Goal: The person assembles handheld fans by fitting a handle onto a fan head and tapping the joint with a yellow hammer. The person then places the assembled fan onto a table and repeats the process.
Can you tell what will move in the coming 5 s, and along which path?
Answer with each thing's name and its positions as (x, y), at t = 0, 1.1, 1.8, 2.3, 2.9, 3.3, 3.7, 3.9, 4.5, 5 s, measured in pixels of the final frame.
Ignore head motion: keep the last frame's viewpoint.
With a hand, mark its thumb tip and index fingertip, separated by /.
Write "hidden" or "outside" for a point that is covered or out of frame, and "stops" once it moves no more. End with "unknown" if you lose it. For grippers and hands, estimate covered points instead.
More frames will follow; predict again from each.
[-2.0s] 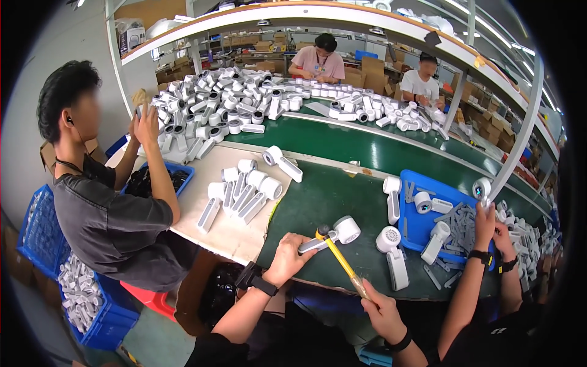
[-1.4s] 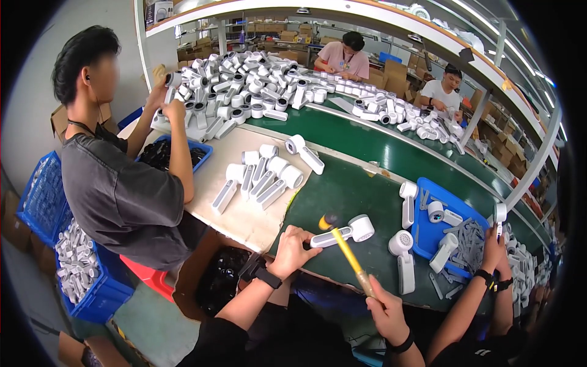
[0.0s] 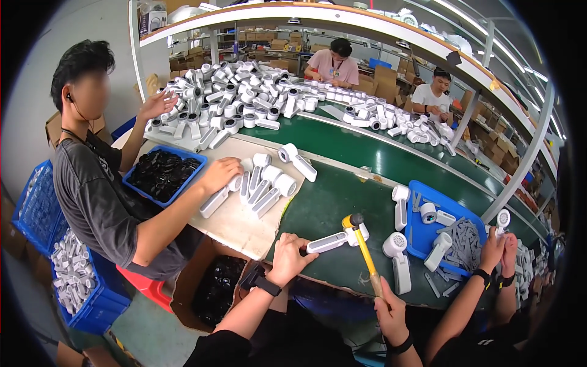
yellow hammer: (366, 254) (343, 250) (316, 260) (312, 264) (343, 253) (357, 255) (420, 290) (411, 293) (367, 280) (349, 273)
white handheld fan: (339, 239) (318, 235) (318, 236) (320, 236) (316, 235) (319, 233) (280, 205) stops
white handheld fan: (399, 260) (399, 260) (399, 260) (399, 260) (399, 260) (399, 260) (399, 260) (399, 260) (344, 248) (336, 249)
left hand: (315, 256)/(310, 245) (305, 245)/(299, 234) (296, 249)/(283, 219) (294, 250)/(283, 223) (297, 249)/(293, 237) (303, 243)/(301, 227) (268, 216)/(260, 197) (332, 246)/(332, 223) (325, 262)/(324, 250) (318, 260)/(313, 252)
right hand: (373, 302)/(378, 280) (357, 299)/(359, 274) (343, 300)/(343, 276) (338, 301)/(337, 278) (362, 295)/(364, 272) (372, 300)/(376, 277) (415, 330)/(426, 311) (407, 334)/(418, 316) (375, 325)/(382, 303) (368, 315)/(372, 292)

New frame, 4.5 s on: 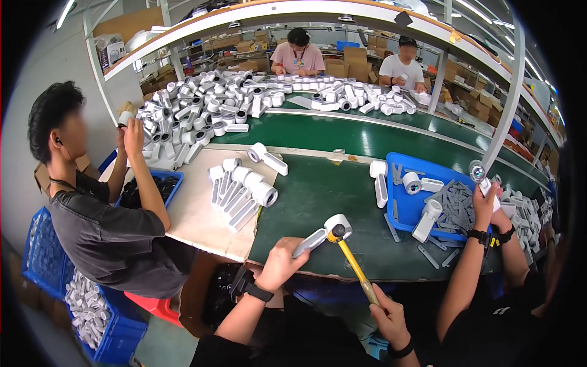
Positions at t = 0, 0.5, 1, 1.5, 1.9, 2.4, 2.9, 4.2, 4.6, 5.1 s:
yellow hammer: (354, 264) (330, 260) (327, 258) (313, 268) (323, 260) (346, 247) (343, 249) (286, 264) (316, 245) (375, 248)
white handheld fan: (322, 236) (314, 238) (314, 238) (316, 238) (315, 238) (315, 238) (299, 237) (292, 229) (288, 231) (266, 209)
left hand: (307, 253)/(304, 241) (300, 252)/(294, 245) (294, 258)/(287, 249) (295, 260)/(287, 252) (295, 260)/(287, 251) (296, 259)/(288, 251) (271, 240)/(281, 237) (275, 248)/(263, 231) (276, 250)/(268, 238) (259, 222)/(251, 212)
right hand: (370, 308)/(374, 285) (359, 300)/(358, 276) (358, 302)/(356, 277) (348, 306)/(344, 282) (354, 304)/(351, 280) (366, 292)/(366, 268) (367, 296)/(366, 272) (323, 300)/(317, 278) (344, 289)/(340, 265) (387, 293)/(392, 271)

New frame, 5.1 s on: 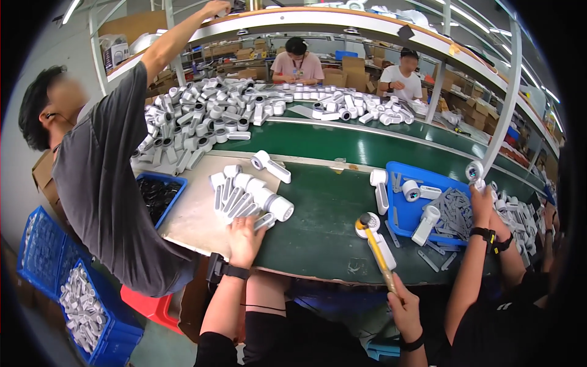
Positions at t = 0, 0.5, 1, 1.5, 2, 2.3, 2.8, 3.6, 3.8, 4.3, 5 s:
yellow hammer: (378, 254) (378, 275) (351, 267) (339, 258) (331, 261) (326, 262) (323, 266) (326, 265) (320, 272) (354, 252) (335, 257)
white handheld fan: (271, 216) (259, 203) stops
white handheld fan: (376, 239) (362, 241) (323, 242) (318, 241) (315, 244) (315, 244) (316, 244) (317, 244) (316, 243) (316, 245) (288, 238)
left hand: (264, 228)/(256, 218) (355, 269)/(345, 236) (303, 256)/(300, 246) (305, 257)/(301, 249) (299, 264)/(291, 256) (301, 264)/(292, 256) (301, 264)/(291, 256) (299, 264)/(290, 256) (299, 264)/(288, 255) (300, 264)/(291, 256) (277, 252)/(262, 240)
right hand: (389, 297)/(395, 275) (389, 314)/(394, 295) (370, 311)/(371, 289) (366, 300)/(365, 276) (359, 307)/(356, 283) (358, 306)/(355, 281) (355, 309)/(351, 286) (355, 308)/(351, 285) (355, 311)/(352, 288) (373, 295)/(375, 271) (362, 300)/(360, 276)

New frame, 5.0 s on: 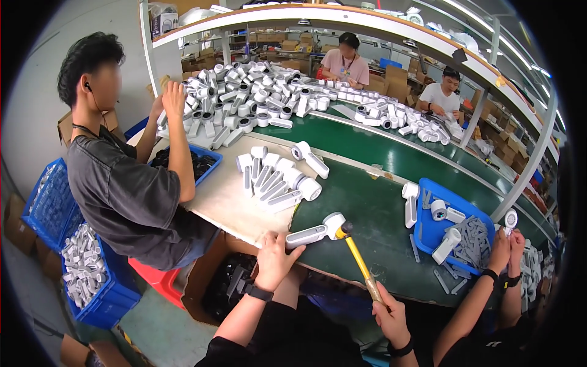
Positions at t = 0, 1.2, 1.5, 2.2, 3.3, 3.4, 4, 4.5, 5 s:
yellow hammer: (359, 259) (337, 256) (348, 246) (392, 274) (372, 259) (367, 259) (365, 254) (359, 257) (364, 260)
white handheld fan: (317, 232) (321, 230) (327, 226) (301, 190) stops
white handheld fan: hidden hidden hidden (404, 256) (344, 243) (345, 239) (343, 238) (349, 238) (350, 245)
left hand: (303, 244)/(290, 230) (304, 245)/(301, 229) (312, 237)/(309, 224) (333, 215)/(336, 199) (322, 255)/(319, 244) (323, 254)/(320, 243) (321, 256)/(315, 247) (333, 247)/(327, 239) (329, 247)/(330, 238)
right hand: (375, 306)/(378, 283) (358, 297)/(360, 274) (365, 287)/(368, 264) (388, 326)/(400, 304) (376, 310)/(387, 287) (377, 307)/(382, 284) (382, 302)/(386, 277) (375, 302)/(379, 279) (378, 303)/(381, 280)

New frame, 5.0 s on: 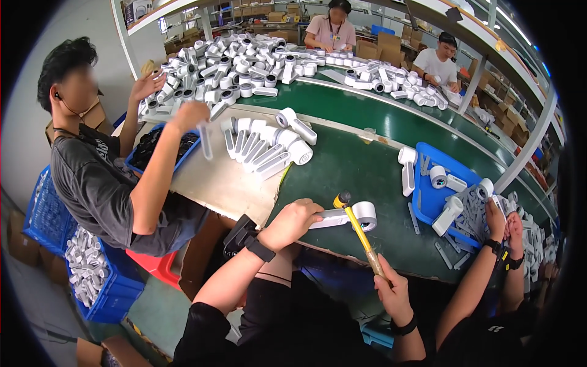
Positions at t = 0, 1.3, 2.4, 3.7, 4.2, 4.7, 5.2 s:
yellow hammer: (360, 232) (386, 215) (363, 238) (381, 218) (375, 216) stops
white handheld fan: (344, 217) (341, 218) (339, 218) (329, 215) (319, 215) (323, 216) (317, 218)
left hand: (321, 219)/(322, 210) (317, 228)/(312, 216) (318, 231)/(310, 221) (301, 213)/(309, 211) (299, 225)/(299, 229) (305, 234)/(299, 222) (303, 233)/(296, 224)
right hand: (376, 280)/(379, 254) (396, 267)/(404, 242) (380, 292)/(384, 265) (396, 257)/(400, 237) (325, 232)/(323, 207) (310, 230)/(307, 222) (335, 235)/(336, 204)

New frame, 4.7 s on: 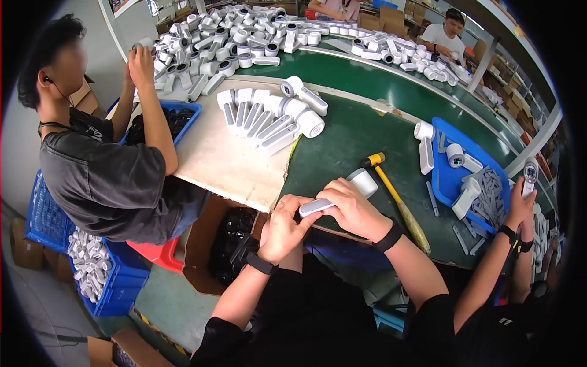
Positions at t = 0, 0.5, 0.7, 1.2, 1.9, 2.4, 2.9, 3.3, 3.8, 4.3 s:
yellow hammer: (394, 195) (394, 195) (395, 191) (406, 188) (365, 221) (350, 224) (341, 234) (368, 223) (361, 223) (376, 220)
right hand: (325, 211)/(322, 202) (354, 217)/(356, 183) (408, 239)/(419, 212) (402, 250)/(400, 234) (390, 276)/(392, 248) (382, 275)/(383, 246) (377, 276)/(375, 249) (393, 274)/(395, 247) (388, 276)/(389, 248) (396, 270)/(401, 243)

